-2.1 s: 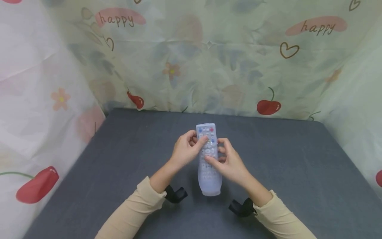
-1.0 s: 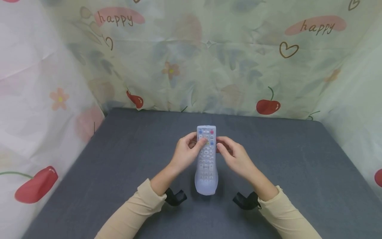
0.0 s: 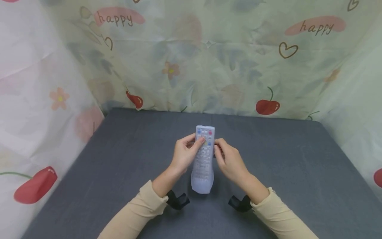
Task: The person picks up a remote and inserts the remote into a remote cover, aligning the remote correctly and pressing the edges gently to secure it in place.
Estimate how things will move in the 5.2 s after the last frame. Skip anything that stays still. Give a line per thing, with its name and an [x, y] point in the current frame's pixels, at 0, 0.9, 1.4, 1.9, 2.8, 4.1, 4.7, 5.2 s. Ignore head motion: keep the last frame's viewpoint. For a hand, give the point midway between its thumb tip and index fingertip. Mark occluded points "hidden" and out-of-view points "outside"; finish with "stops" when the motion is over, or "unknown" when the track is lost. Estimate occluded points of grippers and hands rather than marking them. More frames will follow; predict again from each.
white remote control: [204, 158] [214, 143] [209, 157] [209, 153] [208, 159] [206, 169] stops
translucent silicone remote cover: [203, 160] [214, 144] [209, 156] [209, 153] [208, 161] [206, 171] stops
left hand: [204, 135] [201, 140] [203, 145] [203, 145] [201, 132] [206, 141] [208, 145] [206, 138]
right hand: [212, 146] [214, 146] [214, 151] [219, 139] [216, 145] [215, 148] [216, 152] [217, 148]

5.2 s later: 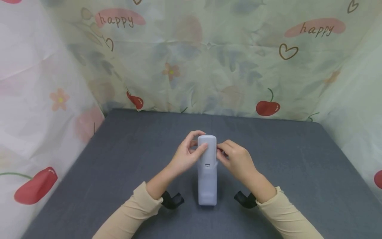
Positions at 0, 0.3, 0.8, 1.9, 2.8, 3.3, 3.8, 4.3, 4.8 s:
left hand: [206, 139] [210, 141] [213, 144] [215, 143] [211, 137] [211, 139] [202, 139] [203, 145] [202, 151]
right hand: [217, 149] [219, 148] [222, 141] [223, 142] [217, 139] [215, 142] [217, 143] [215, 145] [211, 150]

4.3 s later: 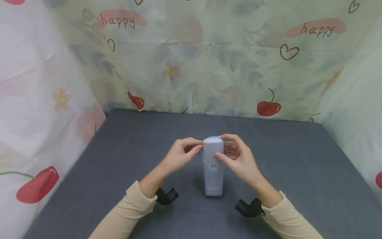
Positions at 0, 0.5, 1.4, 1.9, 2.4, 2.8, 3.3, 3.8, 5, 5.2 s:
white remote control: [214, 167] [210, 172] [207, 174] [213, 169] [214, 165] [214, 164] [213, 163] [211, 160] stops
translucent silicone remote cover: [214, 169] [210, 174] [207, 175] [213, 170] [214, 167] [214, 166] [213, 163] [211, 160] stops
left hand: [203, 145] [203, 151] [199, 139] [199, 141] [202, 142] [205, 145] [204, 138] [213, 150] stops
right hand: [216, 146] [211, 150] [210, 150] [214, 148] [216, 144] [216, 143] [219, 137] [219, 135] [219, 137] [217, 138]

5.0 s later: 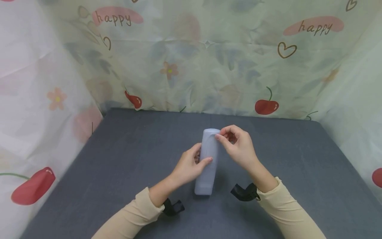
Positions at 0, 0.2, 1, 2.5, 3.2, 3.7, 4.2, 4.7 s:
white remote control: [208, 162] [207, 161] [209, 160] [208, 164] [209, 157] [212, 147] [213, 142] [211, 136]
translucent silicone remote cover: [208, 162] [207, 161] [209, 161] [208, 165] [209, 157] [212, 147] [213, 142] [211, 136]
left hand: [210, 151] [210, 150] [209, 145] [206, 134] [207, 135] [204, 148] [207, 154] [207, 153]
right hand: [217, 136] [215, 138] [218, 134] [214, 136] [213, 143] [215, 150] [218, 151] [215, 149]

